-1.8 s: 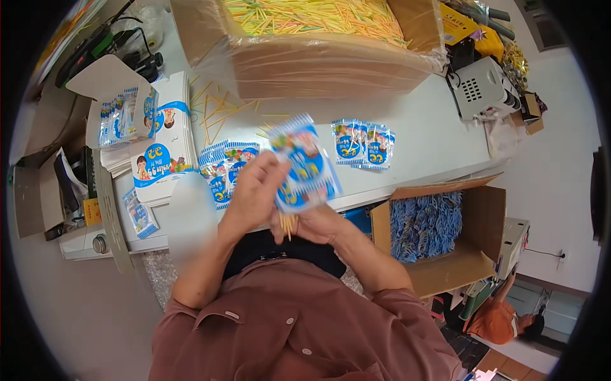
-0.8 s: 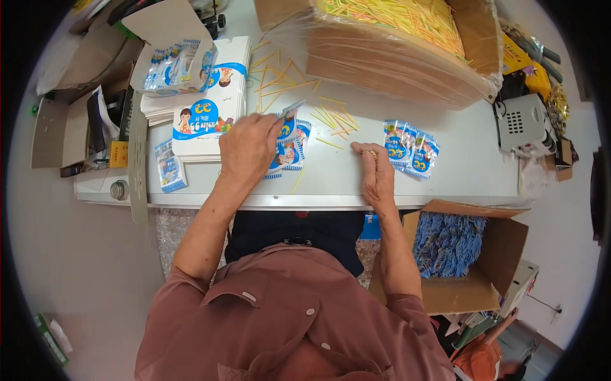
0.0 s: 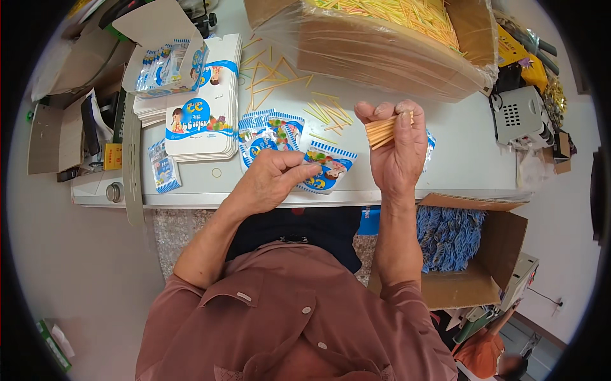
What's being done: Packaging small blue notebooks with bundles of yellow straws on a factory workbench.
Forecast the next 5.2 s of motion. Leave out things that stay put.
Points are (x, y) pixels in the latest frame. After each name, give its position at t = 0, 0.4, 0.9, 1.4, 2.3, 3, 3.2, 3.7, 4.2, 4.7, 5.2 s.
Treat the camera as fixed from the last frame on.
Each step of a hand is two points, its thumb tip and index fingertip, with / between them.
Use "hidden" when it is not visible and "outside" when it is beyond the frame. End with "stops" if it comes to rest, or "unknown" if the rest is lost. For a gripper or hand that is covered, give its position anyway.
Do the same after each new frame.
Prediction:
blue and white printed packet: (327, 168) (320, 162) (324, 172) (322, 180) (323, 181) (314, 163) (318, 166) (392, 139) stops
bundle of orange-yellow straws: (387, 130) (364, 139) (370, 136) (370, 137) (341, 156) (313, 158) hidden hidden hidden hidden hidden
left hand: (314, 169)/(300, 183) (311, 160)/(313, 166) (315, 173)/(312, 181) (317, 178)/(322, 178) (321, 180)/(323, 185) (320, 182)/(320, 161) (318, 184)/(315, 164) (277, 151)/(250, 143) (277, 167)/(248, 138) (278, 170)/(259, 154) (268, 160)/(259, 161)
right hand: (406, 117)/(399, 109) (384, 123)/(375, 118) (390, 123)/(382, 116) (391, 124)/(381, 117) (345, 150)/(333, 143) (340, 174)/(342, 165) (338, 178)/(342, 164) (391, 139)/(401, 136) (461, 43)/(461, 37) (436, 39)/(438, 36) (442, 36)/(445, 34)

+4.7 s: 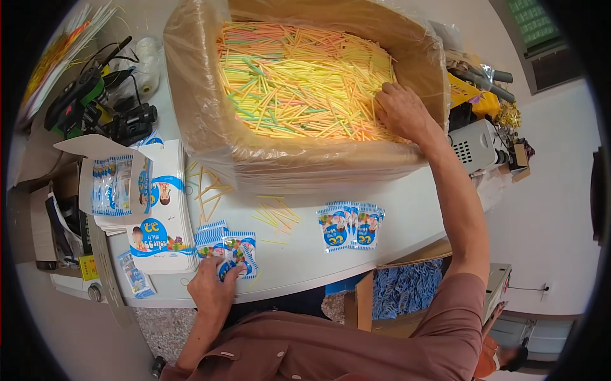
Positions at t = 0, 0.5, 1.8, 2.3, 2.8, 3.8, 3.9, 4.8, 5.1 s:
blue and white printed packet: (223, 262) (218, 269) (220, 263) (217, 268) (214, 274) stops
bundle of orange-yellow straws: hidden hidden (421, 56) (454, 63) (423, 98) (398, 112) (399, 111) (401, 81) (410, 76)
single orange-yellow straw: hidden hidden (403, 71) (418, 67) (397, 65) hidden hidden hidden hidden
left hand: (238, 270)/(218, 258) (228, 270)/(220, 271) (221, 263)/(217, 261) (265, 232)/(246, 203) (353, 71)/(347, 73) (200, 223)/(188, 209) (227, 256)/(215, 238) (239, 267)/(223, 250) (252, 257)/(235, 237)
right hand: (381, 108)/(383, 103) (388, 102)/(391, 97) (416, 55)/(410, 59) (452, 55)/(442, 52) (439, 62)/(430, 57) (394, 105)/(400, 98) (395, 106)/(403, 97) (401, 90)/(404, 94) (404, 83)/(403, 91)

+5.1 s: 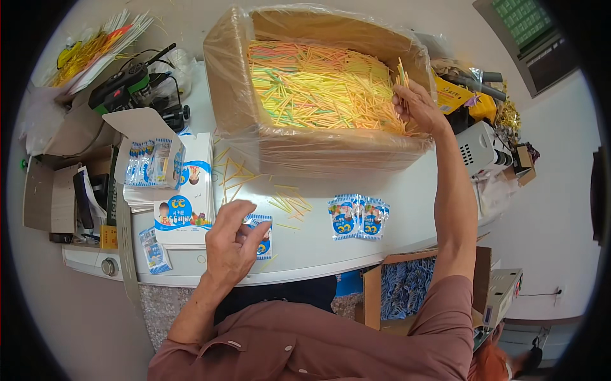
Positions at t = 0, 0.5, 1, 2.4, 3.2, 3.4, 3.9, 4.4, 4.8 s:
bundle of orange-yellow straws: (402, 81) (382, 105) (372, 101) (413, 79) (302, 199) (332, 192) (306, 228) (284, 251) (283, 228)
single orange-yellow straw: hidden hidden hidden (398, 91) (277, 221) (239, 218) hidden hidden hidden
left hand: (267, 226)/(254, 208) (261, 229)/(252, 212) (261, 231)/(251, 215) (262, 211)/(252, 191) (275, 233)/(278, 232) (243, 220)/(249, 222) (246, 197)/(239, 178) (279, 219)/(293, 218) (259, 201)/(291, 205)
right hand: (397, 87)/(397, 94) (378, 106)/(385, 103) (366, 105)/(375, 100) (413, 70)/(405, 73) (304, 193)/(293, 193) (336, 187)/(327, 186) (302, 229)/(295, 233) (277, 244)/(272, 251) (277, 230)/(272, 227)

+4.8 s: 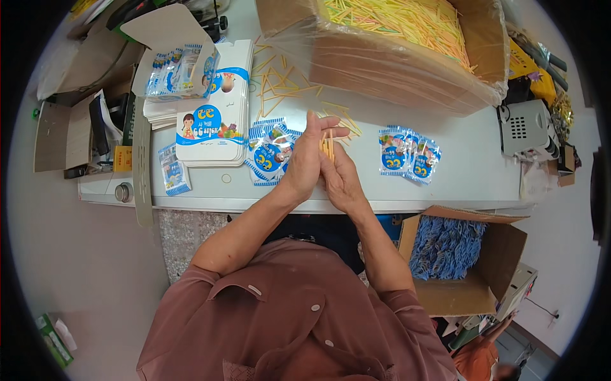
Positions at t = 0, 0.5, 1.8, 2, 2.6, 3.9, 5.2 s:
blue and white printed packet: (270, 153) (270, 153) (270, 153) (270, 153) (278, 150) (287, 150) (315, 173)
bundle of orange-yellow straws: (327, 150) (341, 162) (340, 176) (331, 176) (380, 163) (374, 153) (364, 152)
left hand: (304, 114)/(339, 126) (337, 141)/(347, 145) (315, 193)/(312, 188) (316, 189)/(312, 182) (290, 157)/(278, 139) (278, 139)/(279, 147) (308, 168)/(311, 170)
right hand: (320, 151)/(314, 148) (339, 151)/(329, 158) (330, 174)/(323, 174) (322, 170)/(319, 171) (367, 153)/(365, 153) (392, 137)/(384, 137) (386, 131)/(376, 129)

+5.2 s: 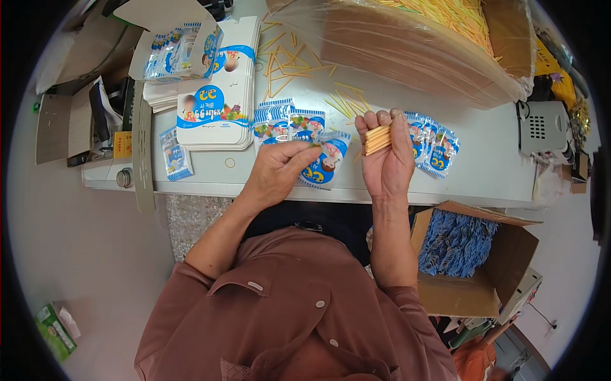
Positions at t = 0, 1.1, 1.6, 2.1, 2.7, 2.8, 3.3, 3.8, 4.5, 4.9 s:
blue and white printed packet: (325, 160) (337, 176) (333, 177) (328, 170) (344, 160) (341, 157) (440, 147) stops
bundle of orange-yellow straws: (379, 140) (363, 152) (362, 153) (340, 153) hidden hidden hidden hidden hidden hidden
left hand: (316, 155)/(320, 156) (329, 174)/(333, 171) (326, 170)/(323, 176) (328, 168)/(331, 163) (329, 175)/(325, 153) (326, 175)/(322, 160) (285, 139)/(262, 129) (288, 151)/(264, 124) (295, 158)/(284, 146) (292, 160)/(284, 147)
right hand: (404, 118)/(393, 116) (391, 133)/(375, 126) (385, 137)/(372, 131) (345, 153)/(332, 134) (351, 173)/(357, 158) (342, 170)/(347, 154) (435, 146)/(440, 146) (515, 117)/(516, 119) (490, 57)/(490, 53) (498, 69)/(492, 57)

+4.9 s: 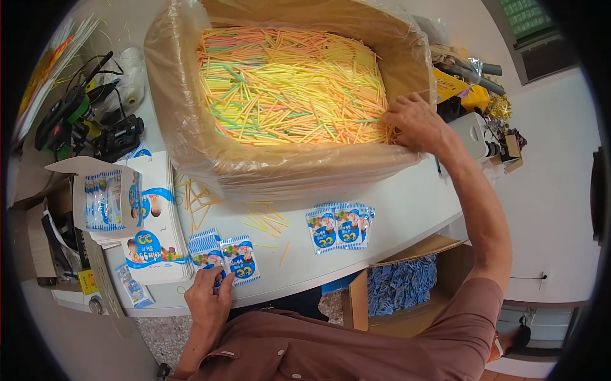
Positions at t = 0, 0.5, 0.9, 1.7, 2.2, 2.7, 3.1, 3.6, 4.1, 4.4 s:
bundle of yellow straws: hidden hidden hidden (396, 75) (297, 247) (277, 250) (294, 211) (323, 229) (277, 297) (283, 280)
left hand: (230, 278)/(220, 270) (226, 276)/(217, 270) (226, 278)/(216, 269) (228, 262)/(217, 254) (273, 236)/(282, 205) (275, 224)/(289, 219) (255, 241)/(246, 225) (222, 279)/(210, 267) (279, 276)/(287, 270) (256, 270)/(251, 255)
right hand: (398, 130)/(391, 121) (387, 132)/(388, 121) (388, 120)/(387, 113) (395, 83)/(388, 87) (296, 248)/(284, 261) (269, 248)/(255, 251) (287, 218)/(287, 221) (319, 223)/(305, 226) (272, 287)/(260, 296) (281, 277)/(269, 283)

